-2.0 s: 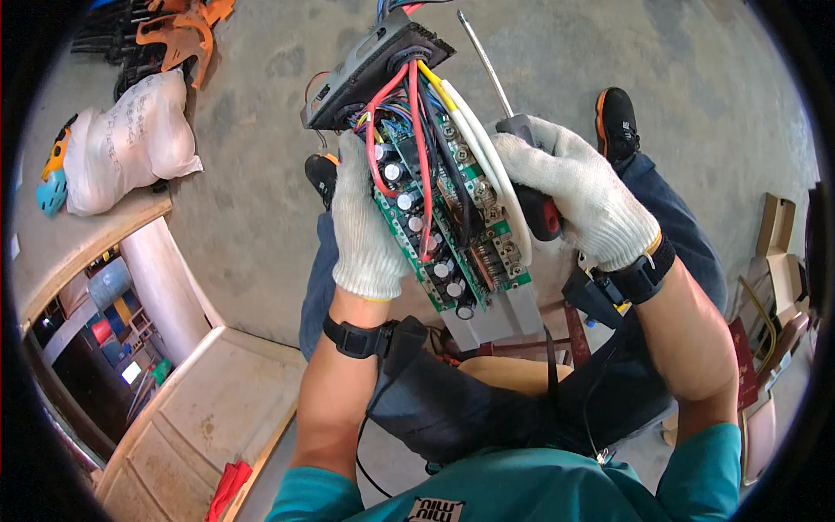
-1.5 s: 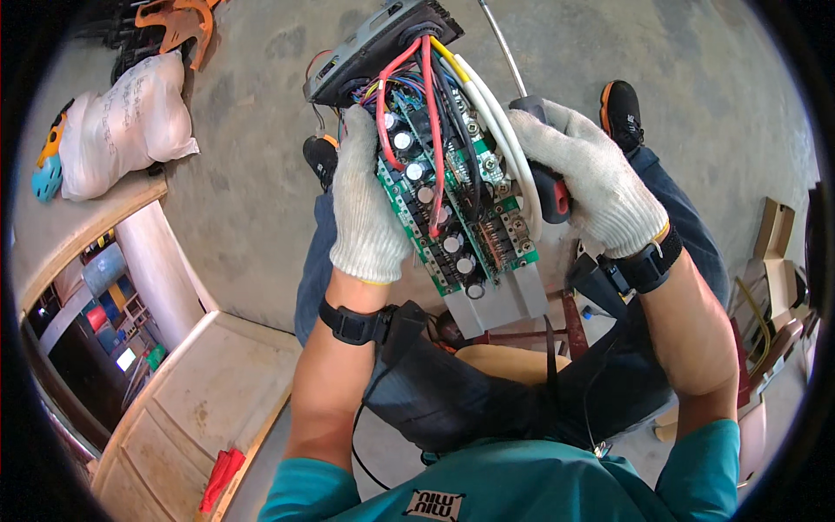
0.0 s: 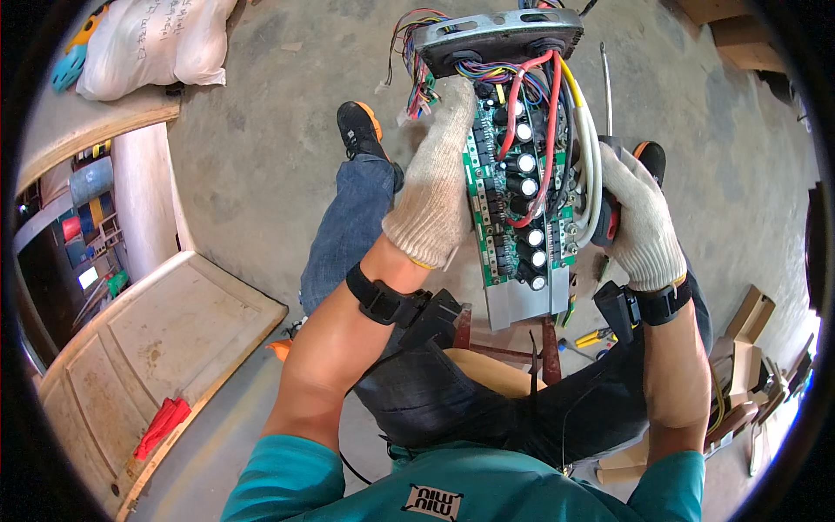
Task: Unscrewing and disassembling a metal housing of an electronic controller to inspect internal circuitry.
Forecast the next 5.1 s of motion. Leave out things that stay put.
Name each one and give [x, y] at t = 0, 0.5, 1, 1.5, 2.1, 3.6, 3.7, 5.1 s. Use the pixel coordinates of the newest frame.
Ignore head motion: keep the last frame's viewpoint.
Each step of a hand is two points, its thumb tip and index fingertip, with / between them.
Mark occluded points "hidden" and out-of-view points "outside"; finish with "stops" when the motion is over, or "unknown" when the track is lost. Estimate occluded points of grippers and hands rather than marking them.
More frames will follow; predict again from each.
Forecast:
controller circuit board with heatsink, end plate and wires: [521, 177] [521, 177] [524, 173] [522, 174] [498, 158] [484, 147] [483, 147] [491, 160]
screwdriver with black and red handle: [609, 144] [610, 143] [618, 142] [611, 139] [610, 130] [581, 123] [580, 123] [590, 142]
left hand: [464, 80]/[517, 80] [448, 76]/[514, 81] [418, 77]/[515, 73] [483, 107]/[536, 116] [479, 130]/[500, 118] [487, 161]/[495, 151] [488, 161]/[497, 151] [496, 189]/[500, 182]
right hand: [596, 142]/[574, 152] [595, 145]/[571, 152] [601, 142]/[581, 150] [595, 140]/[578, 153] [613, 143]/[593, 130] [673, 133]/[652, 115] [673, 133]/[651, 114] [675, 135]/[665, 136]

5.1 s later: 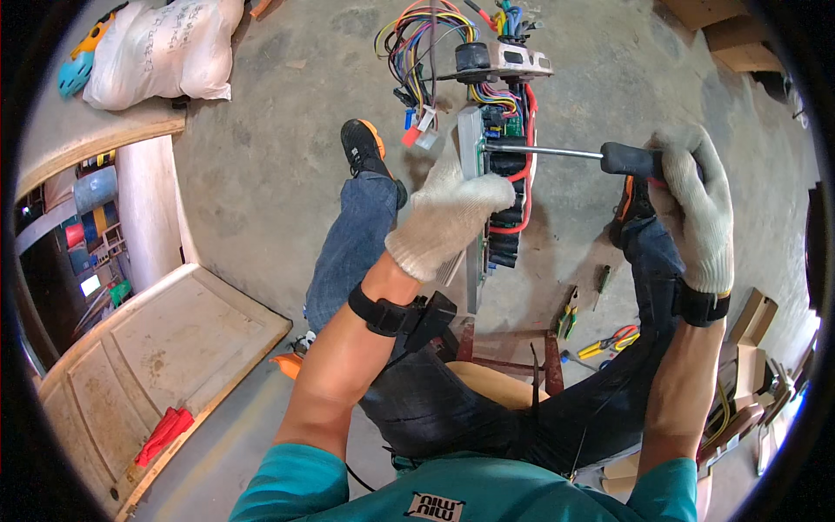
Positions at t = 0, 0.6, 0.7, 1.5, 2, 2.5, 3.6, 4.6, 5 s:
controller circuit board with heatsink, end plate and wires: [493, 175] [491, 172] [490, 175] [489, 174] [489, 172] [486, 171] [493, 150] [496, 172] [493, 185]
left hand: [498, 203]/[502, 196] [495, 193]/[499, 160] [493, 189]/[496, 144] [500, 185]/[504, 143] [501, 196]/[505, 184] [497, 195]/[505, 182] [511, 192]/[497, 171] [498, 194]/[507, 168] [491, 188]/[505, 177]
right hand: [668, 144]/[659, 146] [661, 141]/[640, 157] [655, 149]/[641, 155] [675, 127]/[649, 114] [674, 121]/[637, 121] [666, 135]/[636, 121] [672, 132]/[645, 123] [682, 140]/[660, 104] [675, 126]/[644, 110]

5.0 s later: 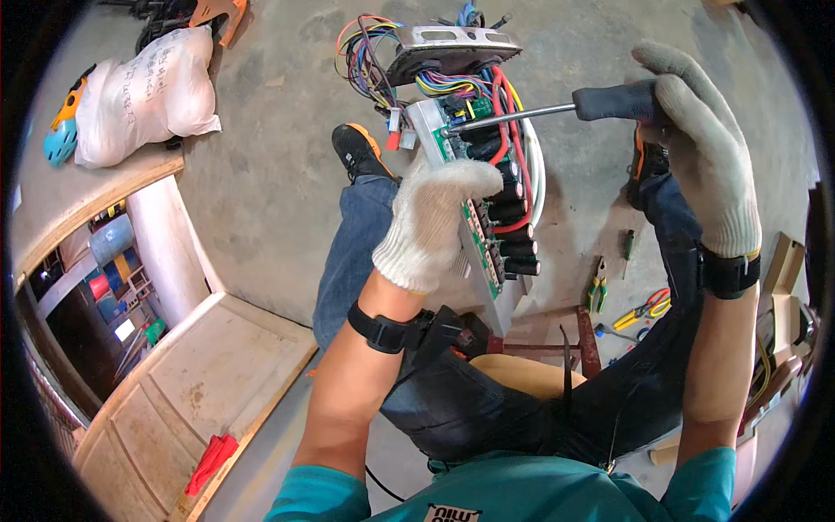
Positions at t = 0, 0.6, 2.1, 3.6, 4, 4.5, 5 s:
left hand: [477, 176]/[492, 160] [483, 157]/[501, 165] [489, 175]/[494, 164] [484, 160]/[501, 135] [469, 162]/[485, 147] [485, 171]/[497, 134] [488, 172]/[502, 133]
right hand: [672, 67]/[632, 55] [687, 65]/[649, 41] [678, 68]/[645, 50] [664, 73]/[634, 78] [668, 76]/[634, 62] [661, 87]/[631, 74] [656, 87]/[631, 72]

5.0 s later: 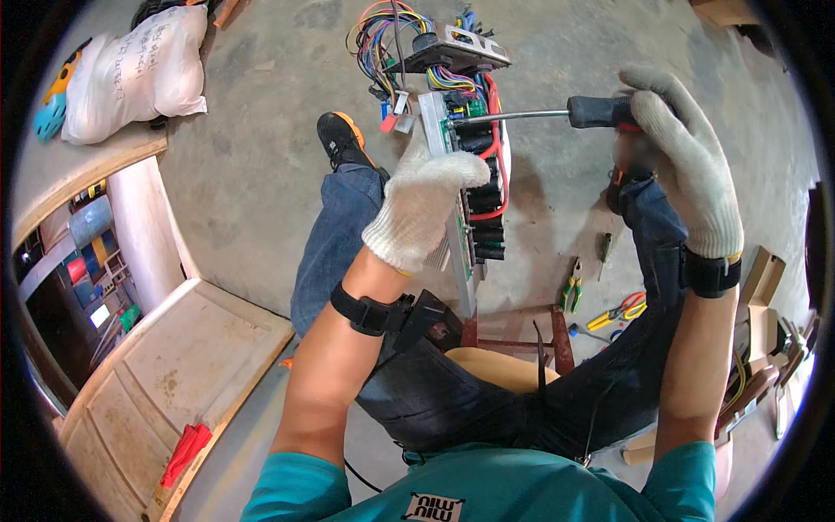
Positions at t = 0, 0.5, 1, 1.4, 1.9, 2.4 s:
controller circuit board with heatsink, end plate and wires: [467, 162] [467, 160] [458, 157] [457, 157] [454, 158] [440, 156]
screwdriver with black and red handle: [560, 112] [585, 120] [611, 118] [616, 135] [625, 142] [653, 176]
left hand: [472, 164]/[488, 129] [475, 159]/[478, 130] [466, 156]/[469, 114] [464, 160]/[471, 119] [464, 163]/[475, 119] [440, 157]/[447, 129]
right hand: [643, 95]/[620, 79] [669, 92]/[645, 70] [675, 89]/[657, 84] [644, 115]/[651, 107] [647, 132]/[657, 130] [646, 171]/[657, 174]

